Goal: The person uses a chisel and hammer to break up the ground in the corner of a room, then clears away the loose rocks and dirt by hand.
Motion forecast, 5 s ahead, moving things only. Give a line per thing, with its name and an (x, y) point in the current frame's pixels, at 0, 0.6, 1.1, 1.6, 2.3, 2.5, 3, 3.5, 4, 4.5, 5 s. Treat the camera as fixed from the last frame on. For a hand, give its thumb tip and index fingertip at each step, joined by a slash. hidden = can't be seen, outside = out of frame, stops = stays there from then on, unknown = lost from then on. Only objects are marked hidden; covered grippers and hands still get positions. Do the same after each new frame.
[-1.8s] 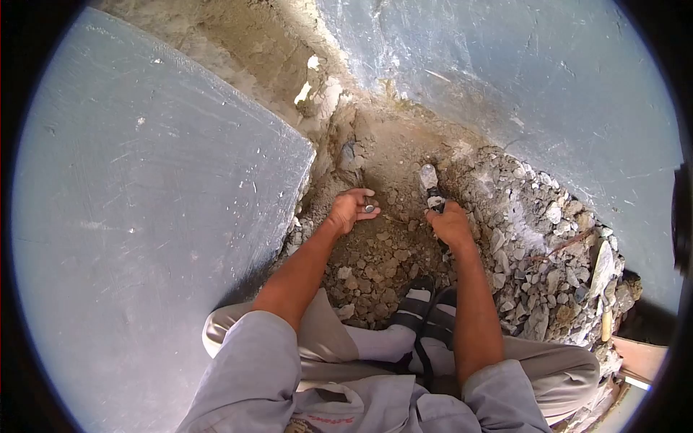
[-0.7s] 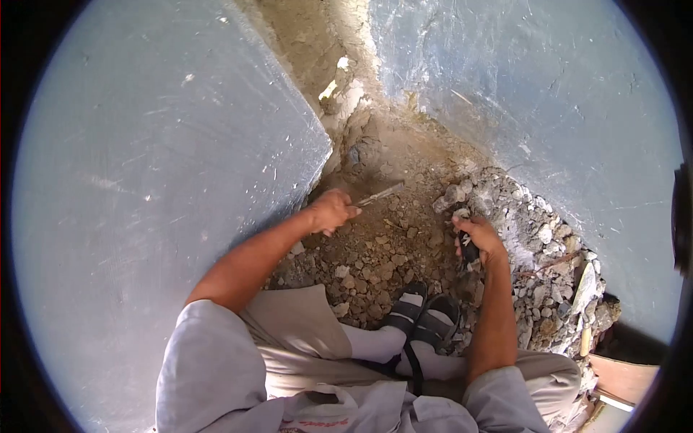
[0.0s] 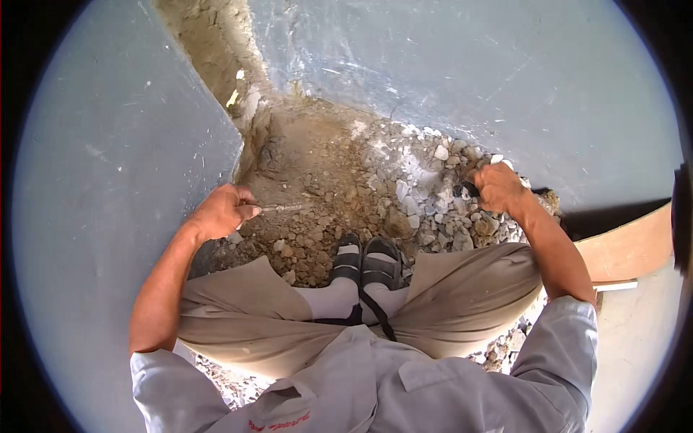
steel chisel: (273, 208) (343, 233) (201, 193) (195, 152) (203, 195) (199, 196) (198, 199) (196, 197) (200, 191) (203, 184) (199, 188)
hammer with black wrapped handle: (468, 189) (473, 204) (477, 216) stops
left hand: (256, 211)/(250, 213) (332, 241)/(333, 232) (206, 190)/(214, 185) (203, 156)/(209, 163) (216, 191)/(211, 192) (218, 195)/(209, 193) (218, 198)/(208, 195) (218, 197)/(208, 193) (218, 189)/(210, 193) stops
right hand: (485, 198)/(484, 191) (376, 240)/(378, 223) (243, 228)/(253, 215) (292, 160)/(292, 144) (277, 159)/(279, 157) (277, 156)/(281, 154) (273, 171)/(273, 160) (269, 167)/(269, 161) (279, 176)/(279, 173) (334, 208)/(338, 201) (283, 150)/(287, 149)

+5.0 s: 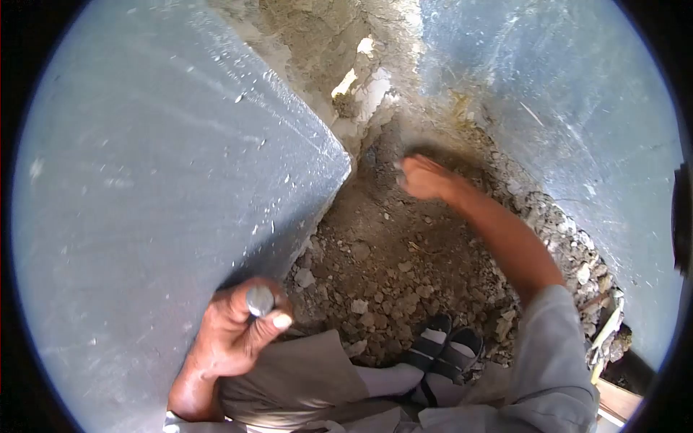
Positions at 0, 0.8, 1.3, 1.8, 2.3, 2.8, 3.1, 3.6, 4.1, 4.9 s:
steel chisel: (260, 301) (254, 322) (270, 300) (285, 323) (296, 328) (304, 363) (292, 363) (323, 324) (346, 328) (424, 230)
hammer with black wrapped handle: (571, 363) (571, 363) (571, 363) (571, 363) (571, 363) (571, 363) (565, 357) (596, 366) hidden (636, 375)
left hand: (290, 317)/(281, 315) (298, 322)/(282, 317) (298, 316)/(288, 318) (304, 324)/(299, 319) (316, 339)/(316, 320) (273, 373)/(308, 349) (267, 352)/(305, 350) (292, 350)/(303, 302) (310, 360)/(320, 348) (414, 246)/(423, 253)
right hand: (402, 177)/(407, 174) (379, 183)/(380, 177) (382, 264)/(385, 259) (533, 343)/(547, 329) (594, 305)/(601, 291) (566, 387)/(579, 371) (571, 374)/(575, 354) (598, 392)/(612, 372) unknown

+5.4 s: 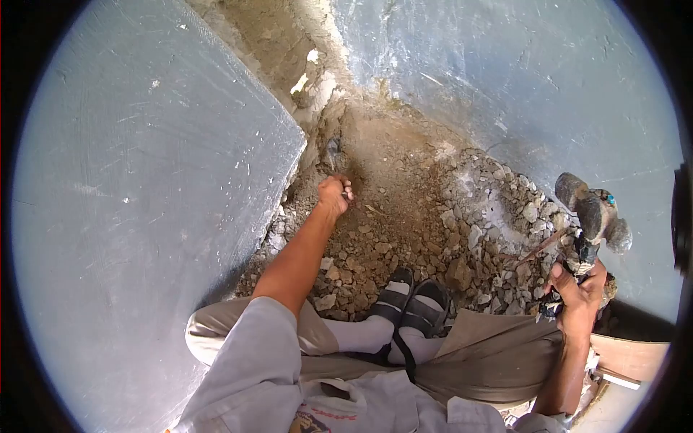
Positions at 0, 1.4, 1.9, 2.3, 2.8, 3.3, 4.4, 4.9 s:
steel chisel: (339, 179) (346, 168) (343, 158) (343, 160) (343, 161) (339, 171) (333, 159) (341, 166)
hammer with black wrapped handle: (583, 245) (550, 244) (539, 246) (533, 249) (526, 250) (531, 248) (368, 169) (381, 177)
left hand: (339, 176)/(345, 178) (346, 168)/(353, 167) (341, 158)/(344, 157) (348, 160)/(354, 160) (349, 162)/(356, 164) (345, 176)/(346, 175) (331, 155)/(339, 146) (335, 160)/(339, 157)
right hand: (555, 266)/(568, 252) (524, 267)/(538, 246) (514, 267)/(526, 238) (512, 274)/(520, 244) (507, 281)/(514, 252) (510, 274)/(518, 248) (354, 186)/(359, 181) (369, 192)/(373, 187)

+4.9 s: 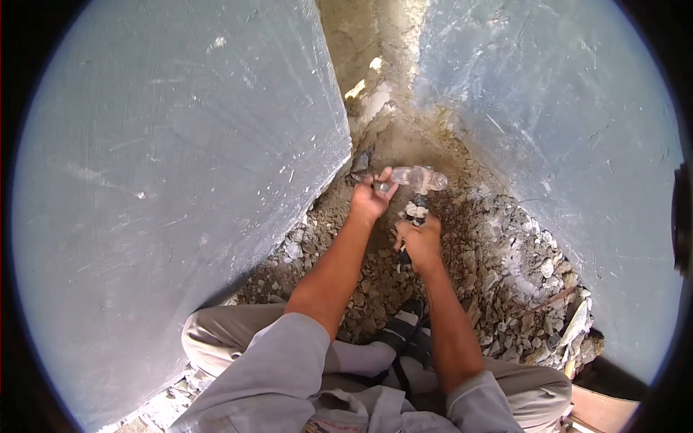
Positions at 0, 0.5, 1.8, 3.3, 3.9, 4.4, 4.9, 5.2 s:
steel chisel: (375, 184) (394, 189) (396, 153) (385, 178) (391, 156) (392, 153) stops
hammer with black wrapped handle: (417, 207) (485, 206) (462, 189) (451, 201) (433, 177) (435, 183) (438, 185) (518, 203)
left hand: (369, 177)/(374, 174) (389, 179)/(399, 182) (393, 146)/(401, 145) (390, 178)/(394, 180) (395, 147)/(406, 143) (398, 151)/(406, 147) (390, 137)/(401, 134) (392, 144)/(401, 141)
right hand: (405, 221)/(409, 216) (448, 207)/(455, 202) (446, 193)/(449, 192) (435, 213)/(440, 207) (425, 188)/(428, 185) (423, 192)/(428, 192) (424, 191)/(427, 190) (486, 178)/(482, 182)

